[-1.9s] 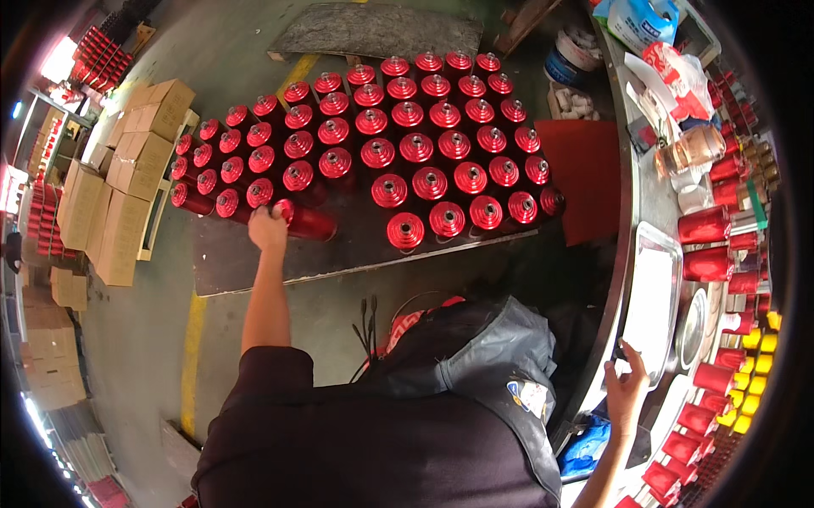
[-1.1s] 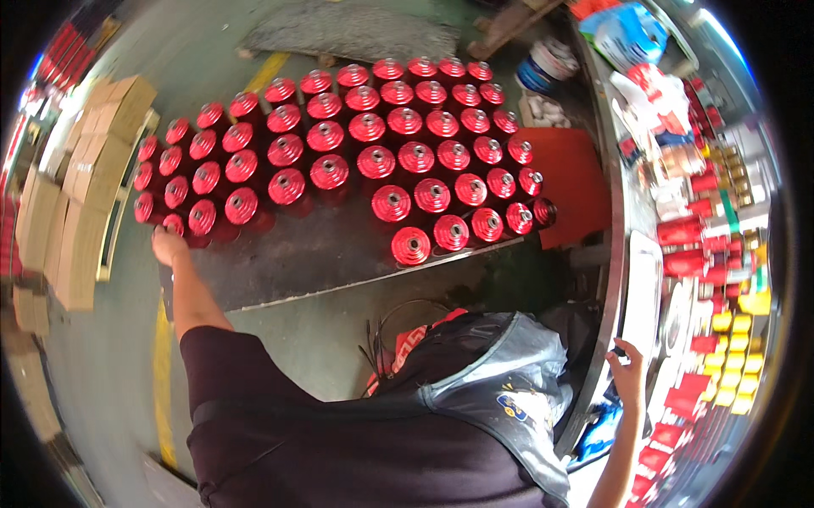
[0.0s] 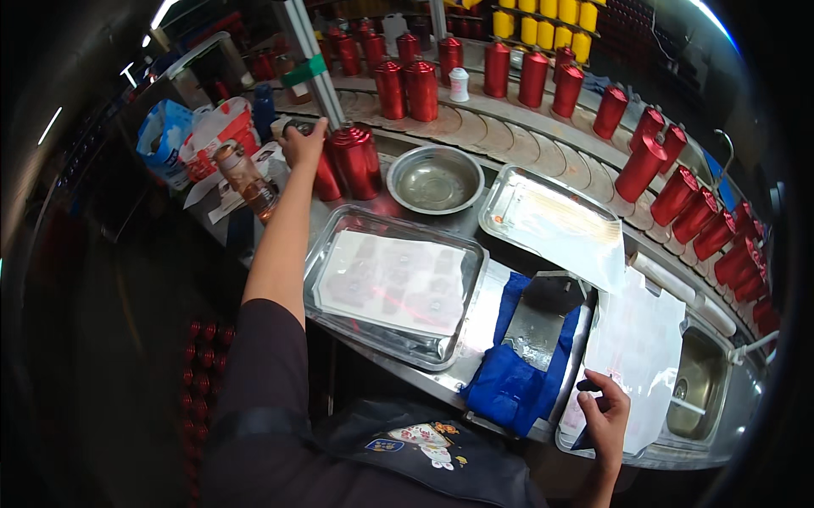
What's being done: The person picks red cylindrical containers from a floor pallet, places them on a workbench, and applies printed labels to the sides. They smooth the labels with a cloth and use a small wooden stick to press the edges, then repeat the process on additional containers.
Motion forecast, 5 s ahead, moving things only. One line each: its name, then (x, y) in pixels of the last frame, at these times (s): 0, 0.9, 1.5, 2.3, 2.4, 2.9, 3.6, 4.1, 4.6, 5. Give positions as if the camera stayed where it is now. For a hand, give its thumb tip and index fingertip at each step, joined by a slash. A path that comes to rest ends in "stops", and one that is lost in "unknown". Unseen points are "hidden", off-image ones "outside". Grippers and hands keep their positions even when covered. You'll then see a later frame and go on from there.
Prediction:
red bottle: (323, 170) (515, 345) (543, 354) (539, 339) stops
red bottle: (390, 90) (390, 90) (390, 90) (390, 90) (390, 90) (579, 162) (502, 142) (293, 185) stops
red bottle: (421, 90) (421, 90) (421, 90) (421, 90) (421, 90) (606, 164) (636, 188) (592, 158) (470, 218) (397, 224)
dark blue squeegee card: (585, 438) hidden hidden (608, 386) (629, 328) hidden hidden hidden hidden hidden
left hand: (321, 120)/(294, 132) (538, 263)/(532, 275) (578, 335)/(550, 298) (567, 247)/(525, 228) (571, 169)/(534, 150) (600, 131)/(582, 126) (495, 85)/(493, 88) (287, 144)/(283, 149) (310, 155)/(273, 154) (417, 272)/(373, 196)
right hand: (580, 397)/(587, 375) (509, 404)/(539, 346) (511, 413)/(563, 363) (594, 349)/(625, 304) (624, 281)/(651, 250) (613, 143)/(645, 135) (645, 167)/(664, 169) (617, 129)/(621, 118) (474, 216)/(480, 154) (426, 284)/(439, 160)

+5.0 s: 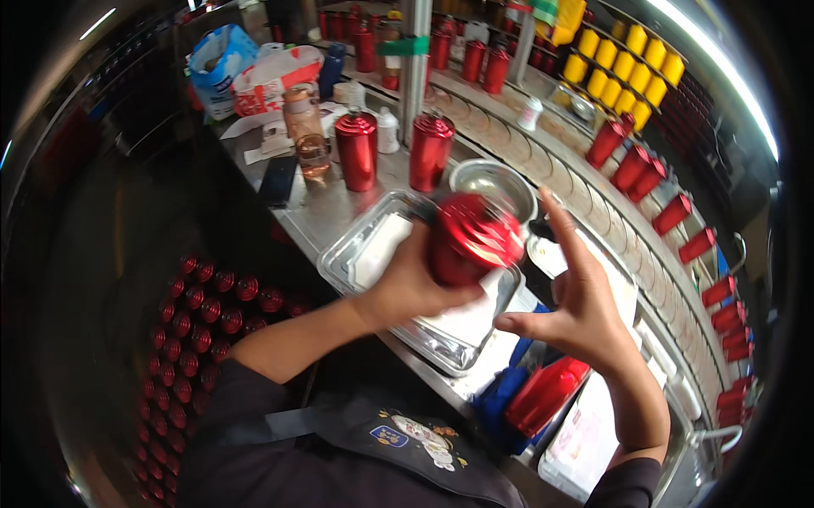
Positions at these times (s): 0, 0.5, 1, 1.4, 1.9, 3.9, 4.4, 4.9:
red bottle: (471, 239) (302, 164) (308, 167) stops
white paper cover sheet: (397, 260) (397, 260) (397, 260) (397, 260) (465, 282) (592, 444) outside outside
left hand: (485, 296)/(461, 205) (325, 160)/(282, 154) (383, 237)/(376, 222) (375, 232)/(381, 207) (447, 343)/(454, 326) (577, 392)/(610, 361) (467, 248)/(473, 235) (475, 254)/(477, 241)
right hand: (505, 317)/(545, 202) (658, 410)/(661, 389) (640, 417)/(645, 397) (620, 436)/(625, 415) (609, 429)/(612, 410) (599, 476)/(611, 462) outside outside

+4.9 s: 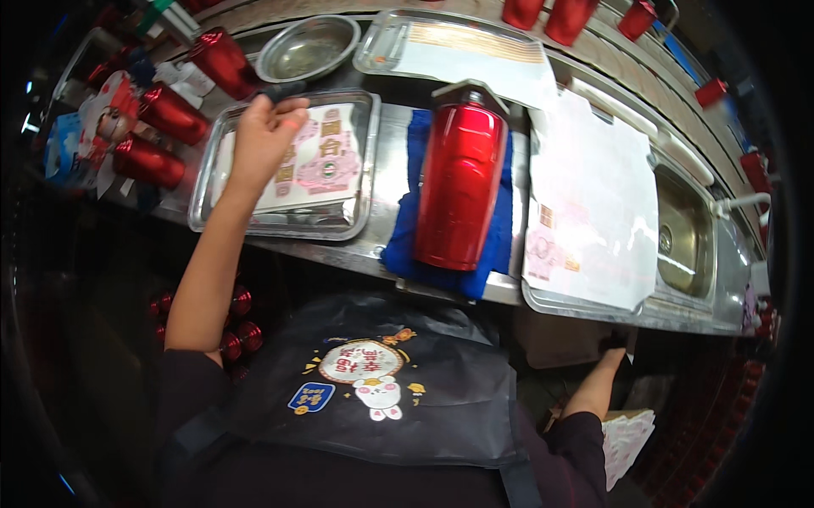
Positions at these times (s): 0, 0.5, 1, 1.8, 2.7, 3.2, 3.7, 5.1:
printed decal label with gold characters: (333, 155) (334, 161) (345, 160) hidden (471, 185) (474, 186) stops
left hand: (304, 112)/(301, 99) (338, 128)/(324, 114) (348, 118)/(339, 106) (311, 177)/(306, 151) (487, 122)/(490, 105) (447, 119)/(437, 87) (459, 232)/(432, 154) (469, 132)/(453, 117)
right hand: (623, 330)/(621, 326) (679, 342)/(682, 338) (649, 219)/(655, 197) (476, 278)/(511, 193) (462, 248)/(508, 188) (473, 249)/(516, 187) (472, 247)/(496, 172) (500, 141)/(514, 132)

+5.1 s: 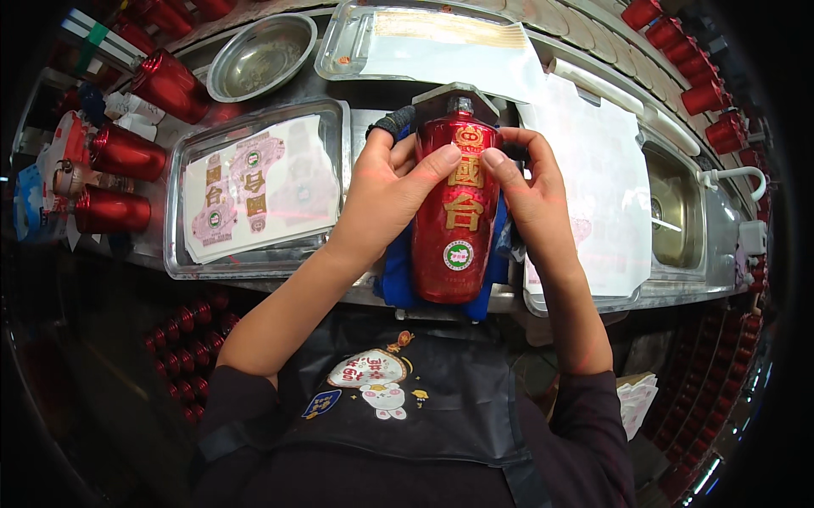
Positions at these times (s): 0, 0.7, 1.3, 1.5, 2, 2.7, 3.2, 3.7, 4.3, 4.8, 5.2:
left hand: (452, 148)/(430, 123) (463, 145)/(431, 139) (450, 194)/(409, 183) (449, 194)/(411, 178) (454, 205)/(416, 180) (441, 215)/(410, 151) (451, 214)/(413, 180) (449, 200)/(420, 150) (473, 180)/(427, 162) (463, 145)/(422, 144) (480, 145)/(437, 131)
right hand: (485, 151)/(498, 133) (474, 150)/(495, 133) (486, 193)/(492, 159) (485, 195)/(491, 159) (483, 206)/(493, 159) (474, 214)/(489, 162) (473, 210)/(491, 160) (472, 195)/(490, 162) (480, 181)/(490, 160) (478, 150)/(492, 139) (488, 149)/(492, 138)

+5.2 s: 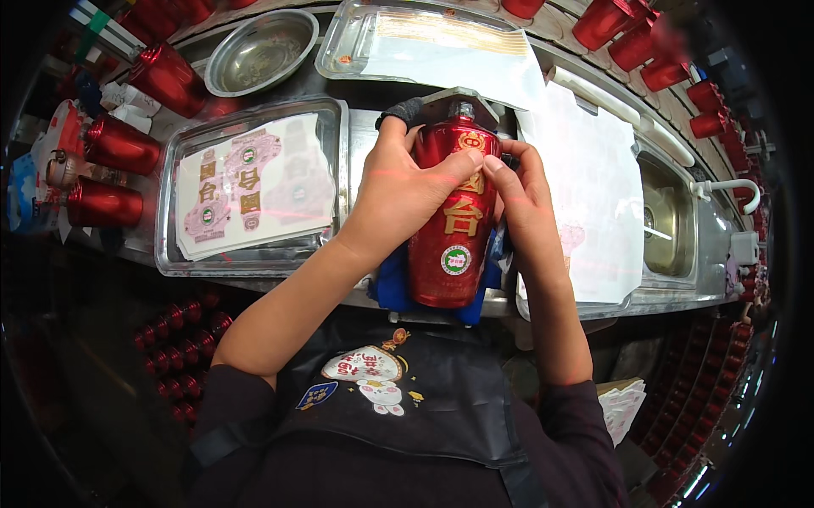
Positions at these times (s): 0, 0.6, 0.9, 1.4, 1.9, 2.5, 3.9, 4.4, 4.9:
printed decal label with gold characters: (464, 206) (462, 199) (465, 193) (463, 191) (460, 189) (459, 191) (469, 206) (467, 202) (462, 203)
dark blue squeegee card: hidden hidden hidden hidden hidden hidden (535, 121) (552, 188) (538, 206)
left hand: (481, 151)/(437, 134) (420, 243)/(399, 181) (437, 264)/(413, 191) (434, 260)/(412, 189) unknown
right hand: (487, 155)/(491, 144) (485, 250)/(491, 204) (473, 263)/(490, 201) (473, 258)/(489, 196) (470, 268)/(487, 201) (480, 246)/(485, 199) (517, 139)/(530, 111) (549, 182)/(564, 160) (535, 202)/(551, 174)

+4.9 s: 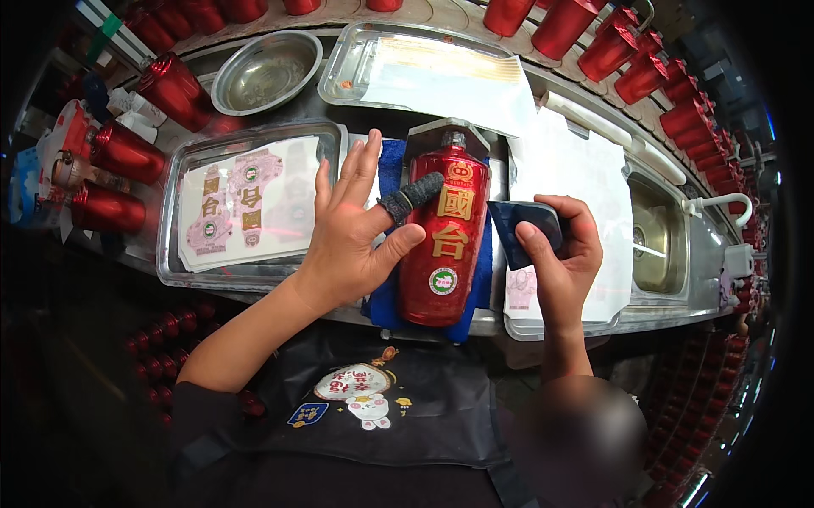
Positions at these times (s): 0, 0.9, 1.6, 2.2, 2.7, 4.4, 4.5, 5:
printed decal label with gold characters: (452, 227) (457, 225) (447, 223) (433, 223) (437, 223) (472, 232) (480, 213) (478, 229)
dark blue squeegee card: (524, 231) (457, 237) (514, 201) (514, 225) (466, 327) (448, 326) (469, 281) (461, 300)
left hand: (431, 237)/(408, 218) (400, 290)/(402, 251) (458, 243)/(430, 197) (461, 233)/(420, 210) (404, 258)/(379, 197) (424, 306)/(419, 244) (428, 303)/(416, 240) (431, 307)/(409, 235)
right hand: (521, 227)/(537, 200) (463, 274)/(452, 259) (508, 207)/(520, 192) (507, 218)/(519, 204) (479, 322)/(478, 314) (460, 326)/(463, 312) (473, 293)/(468, 277) (466, 311)/(458, 296)

